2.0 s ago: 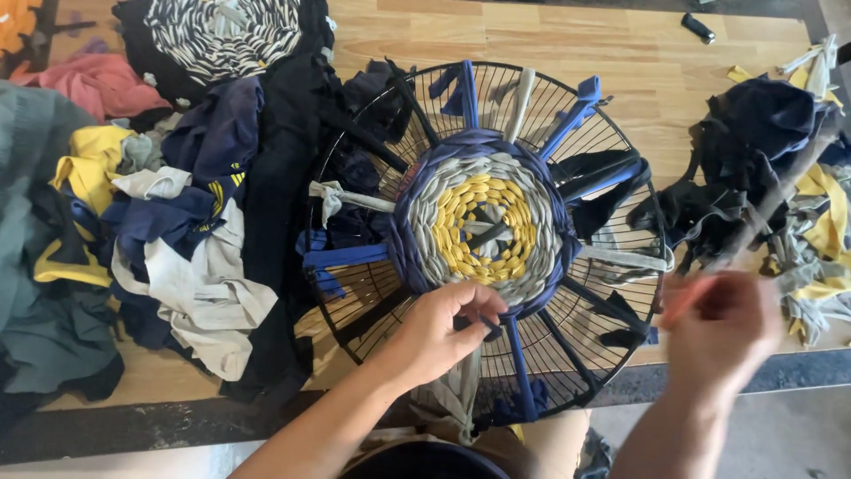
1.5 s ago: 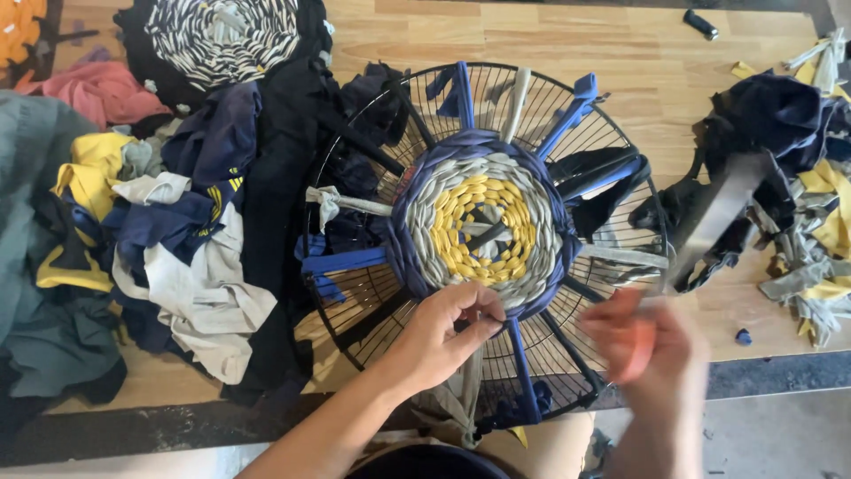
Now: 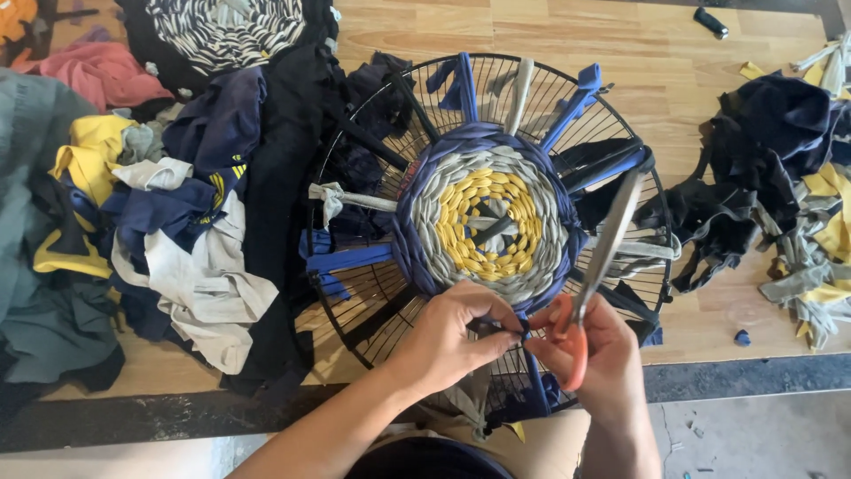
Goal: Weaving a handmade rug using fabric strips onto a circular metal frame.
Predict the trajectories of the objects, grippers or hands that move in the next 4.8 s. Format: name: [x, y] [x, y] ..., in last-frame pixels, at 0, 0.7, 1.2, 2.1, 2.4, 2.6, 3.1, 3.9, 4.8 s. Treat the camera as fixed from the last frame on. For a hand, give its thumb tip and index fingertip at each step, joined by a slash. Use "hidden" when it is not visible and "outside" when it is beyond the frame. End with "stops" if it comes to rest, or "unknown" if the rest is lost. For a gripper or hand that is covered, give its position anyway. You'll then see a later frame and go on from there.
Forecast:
orange-handled scissors: [580, 306] [590, 298] [585, 391] [595, 401] [588, 399] stops
left hand: [515, 347]/[515, 335] [515, 331]/[512, 323] [514, 317]/[511, 319] [514, 312]/[510, 317] [516, 314]/[512, 317] [515, 315]/[510, 317] [511, 326]/[509, 321] stops
right hand: [536, 345]/[553, 318] [550, 337]/[560, 315] [584, 435]/[591, 399] [606, 447]/[604, 425] [585, 439]/[602, 429] [588, 436]/[601, 427] [594, 429]/[608, 433] [581, 435]/[596, 415] [583, 436]/[601, 422]

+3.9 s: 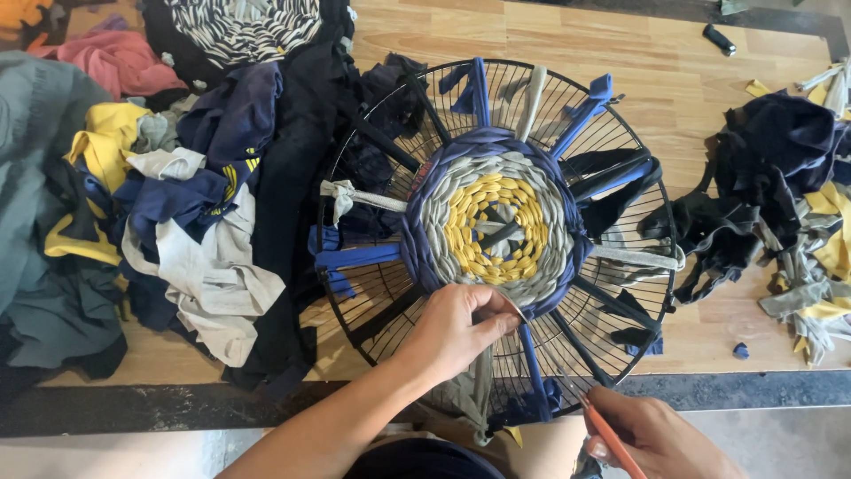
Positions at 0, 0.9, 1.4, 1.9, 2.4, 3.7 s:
orange-handled scissors: [584, 402] [584, 403] [585, 404] [585, 404] [605, 395] [554, 242]
long navy fabric strip: [234, 112] [234, 112] [234, 112] [234, 112] [234, 112] [260, 94]
left hand: [513, 329]/[513, 326] [513, 324]/[511, 323] [514, 325]/[510, 326] [515, 324]/[511, 325] [510, 321]/[514, 320] [281, 127]/[263, 115]
right hand: [579, 440]/[595, 421] [582, 441]/[599, 428] [581, 429]/[603, 437] [584, 435]/[601, 427] [608, 429]/[605, 417] [602, 311]/[627, 294]

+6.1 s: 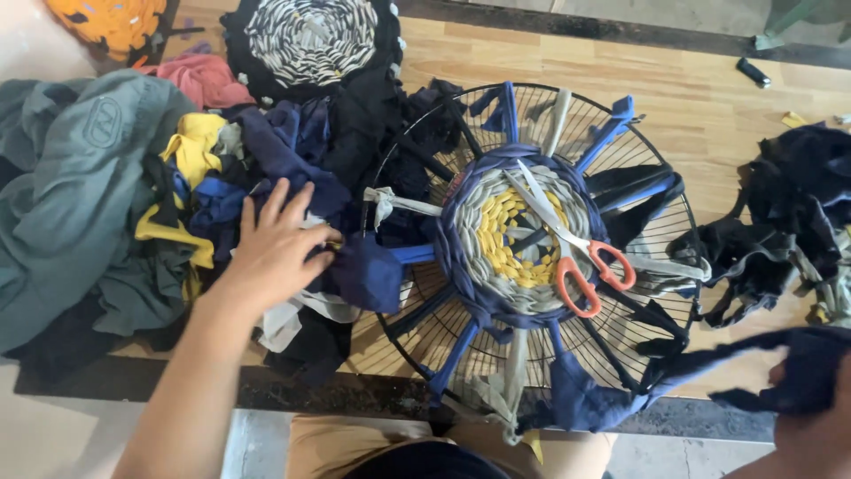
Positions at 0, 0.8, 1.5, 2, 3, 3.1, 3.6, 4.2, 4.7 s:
orange-handled scissors: [569, 239] [569, 239] [569, 239] [569, 239] [569, 239] [569, 239] [573, 249] [550, 367] [544, 355]
long navy fabric strip: [612, 399] [655, 383] [552, 316] [542, 315] [489, 293] [471, 313] [466, 378] [442, 362] [440, 365]
left hand: [336, 261]/[335, 236] [602, 428]/[624, 384] [377, 289]/[379, 286] [351, 294]/[343, 288] [318, 269]/[311, 258] [289, 276]/[293, 250] [499, 281]/[491, 278] [490, 230]/[489, 227] [494, 246]/[487, 244]
right hand: [832, 360]/[803, 352] [729, 354]/[717, 348] [817, 334]/[813, 335] [830, 343]/[810, 335] [614, 308]/[622, 288] [599, 332]/[601, 321] [576, 294]/[608, 280] [563, 380]/[537, 375] [560, 405]/[535, 385]

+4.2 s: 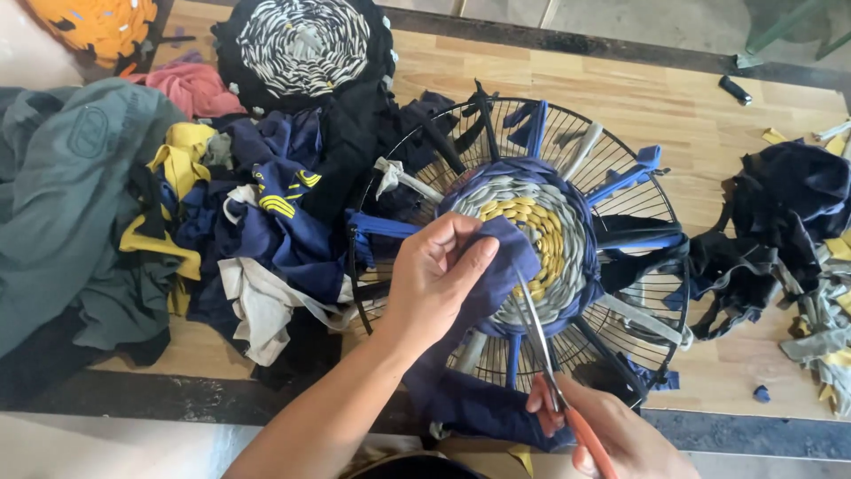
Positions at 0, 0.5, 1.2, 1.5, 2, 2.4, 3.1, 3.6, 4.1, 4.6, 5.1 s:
orange-handled scissors: [555, 389] [550, 377] [558, 378] [565, 392] [578, 412] [574, 410] [571, 417] [570, 405] [600, 326] [828, 351] [603, 333]
long navy fabric strip: [445, 379] [443, 382] [443, 378] [441, 379] [448, 393] [450, 392] [450, 395] [459, 399] [493, 412] [437, 381] [500, 403]
left hand: [495, 247]/[494, 244] [498, 263]/[491, 261] [488, 249]/[483, 255] [495, 265]/[508, 217] [497, 315]/[517, 287] [508, 318]/[509, 309] [509, 331]/[502, 322] [519, 368]/[510, 357] [539, 377]/[542, 361] [403, 250]/[393, 242] [517, 364]/[515, 354]
right hand: [564, 399]/[536, 391] [561, 424]/[534, 401] [556, 416]/[546, 412] [592, 430]/[551, 422] [593, 461]/[573, 430] [593, 453]/[570, 428] [586, 448]/[559, 447] [596, 445]/[573, 423] [558, 373]/[557, 358] [766, 355]/[759, 353] [528, 376]/[538, 353]

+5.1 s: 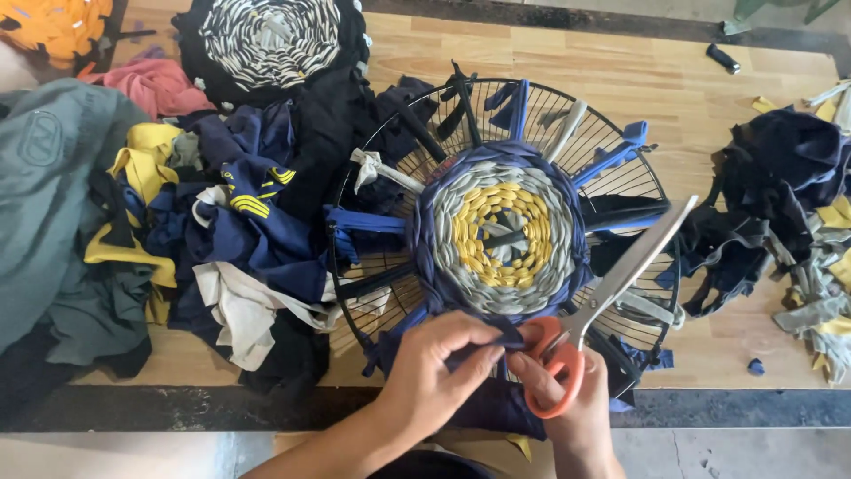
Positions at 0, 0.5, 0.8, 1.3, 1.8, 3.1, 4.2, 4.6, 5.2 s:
orange-handled scissors: [585, 317] [617, 333] [610, 332] [621, 331] [558, 376] [544, 379] [542, 206] stops
long navy fabric strip: [485, 392] [498, 403] [495, 404] [495, 405] [447, 395] [443, 395] [482, 401] [489, 399] [664, 360]
left hand: [500, 353]/[497, 343] [504, 375]/[494, 357] [501, 364]/[492, 355] [512, 363]/[496, 325] [463, 285]/[465, 282] [474, 305]/[473, 303] [494, 315]/[495, 306] [497, 319]/[496, 310] [465, 323]/[472, 316]
right hand: [514, 362]/[523, 337] [535, 356]/[544, 341] [528, 360]/[539, 333] [533, 356]/[548, 337] [567, 433]/[538, 380] [558, 438]/[563, 424] [504, 352]/[504, 300] [514, 349]/[534, 337] [788, 315]/[788, 303]

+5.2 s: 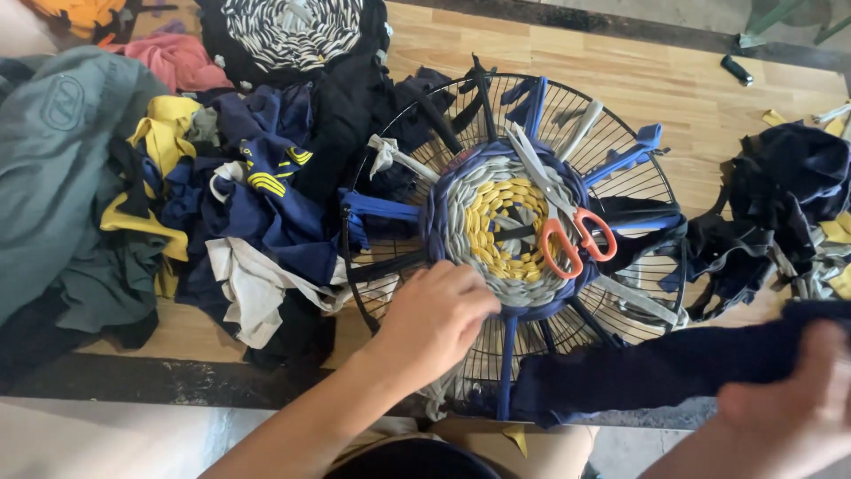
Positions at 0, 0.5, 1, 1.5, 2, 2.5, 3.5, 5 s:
long navy fabric strip: [672, 366] [547, 383] [534, 379] [535, 369] [542, 369] [539, 369] [532, 369] [539, 371]
left hand: [479, 317]/[487, 310] [474, 343]/[469, 309] [492, 321]/[492, 318] [500, 329]/[507, 312] [507, 329]/[512, 321] [512, 327]/[515, 323] [508, 335]/[503, 324] [505, 336]/[502, 323]
right hand: [796, 327]/[797, 316] [566, 320]/[571, 308] [545, 325]/[539, 314] [519, 338]/[522, 330] [538, 340]/[531, 335] [539, 346]/[527, 337] [542, 340]/[547, 324] [531, 337]/[530, 337]

